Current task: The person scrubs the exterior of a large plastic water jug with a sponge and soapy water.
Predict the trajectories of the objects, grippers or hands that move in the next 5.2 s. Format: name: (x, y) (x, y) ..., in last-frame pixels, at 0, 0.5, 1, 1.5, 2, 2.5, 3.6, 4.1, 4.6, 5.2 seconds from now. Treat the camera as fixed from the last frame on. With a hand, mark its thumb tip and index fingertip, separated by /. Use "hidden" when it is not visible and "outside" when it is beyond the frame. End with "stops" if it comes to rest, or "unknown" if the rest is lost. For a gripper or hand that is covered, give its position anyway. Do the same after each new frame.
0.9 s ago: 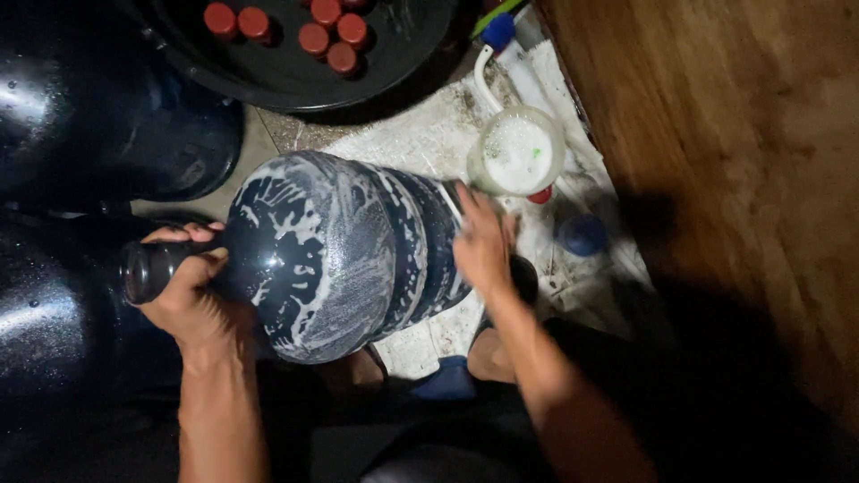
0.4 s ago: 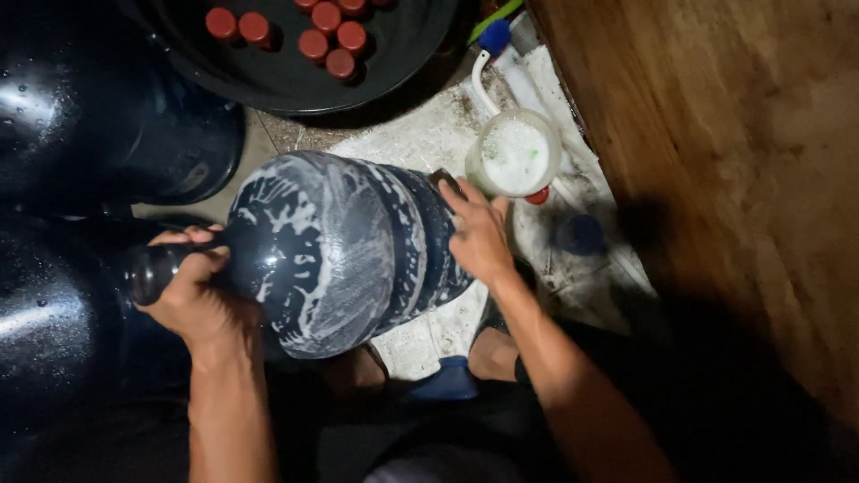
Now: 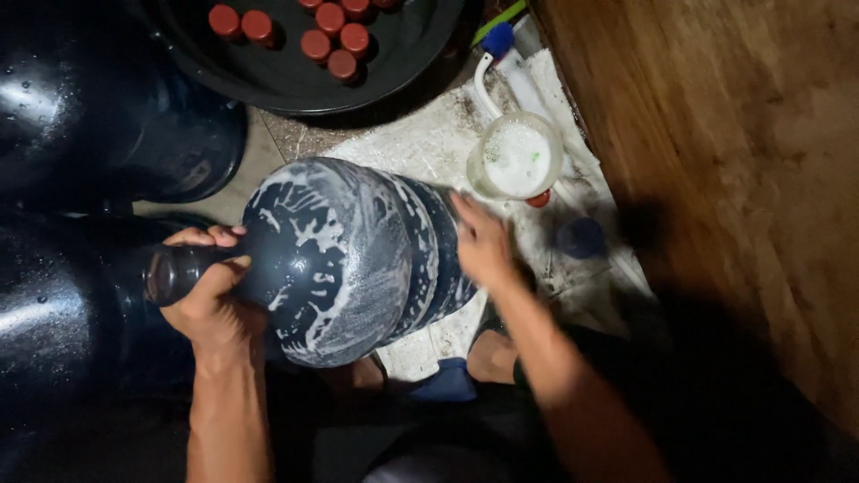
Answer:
soapy blue water jug: (349, 258) (343, 265) (339, 255) (341, 247) (334, 243) (330, 240) (339, 236) (354, 246) (333, 239) (410, 230)
dark rectangular scrubbing sponge: (455, 208) (455, 304) (466, 290) (473, 264) (461, 272) (440, 301) (465, 280) (459, 170) (454, 289) (597, 196)
left hand: (238, 266)/(211, 251) (210, 252)/(182, 259) (197, 245)/(141, 275) (195, 238)/(161, 244) (202, 232)/(163, 240) (195, 233)/(150, 239) (215, 233)/(186, 248) (235, 245)/(206, 251) (206, 230)/(177, 247) (206, 235)/(210, 234)
right hand: (465, 233)/(454, 193) (450, 324)/(467, 283) (460, 321)/(481, 272) (460, 297)/(477, 256) (449, 299)/(477, 266) (424, 330)/(458, 288) (458, 301)/(488, 252) (483, 205)/(456, 150) (452, 334)/(461, 271) (568, 190)/(561, 163)

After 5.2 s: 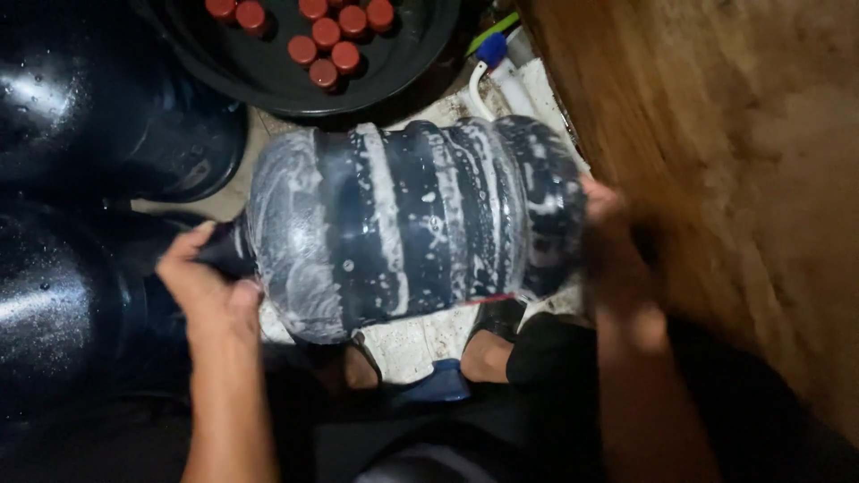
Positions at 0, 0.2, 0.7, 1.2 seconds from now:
soapy blue water jug: (405, 225) (437, 203) (452, 223) (424, 200)
dark rectangular scrubbing sponge: (582, 195) (596, 117) (468, 184) (423, 164)
left hand: (209, 228)/(212, 227) (268, 224)/(276, 221) (307, 197)/(317, 212) (304, 141)/(320, 93)
right hand: (555, 189)/(548, 164) (599, 165)/(612, 110) (495, 234)/(467, 169) (464, 214)/(419, 155)

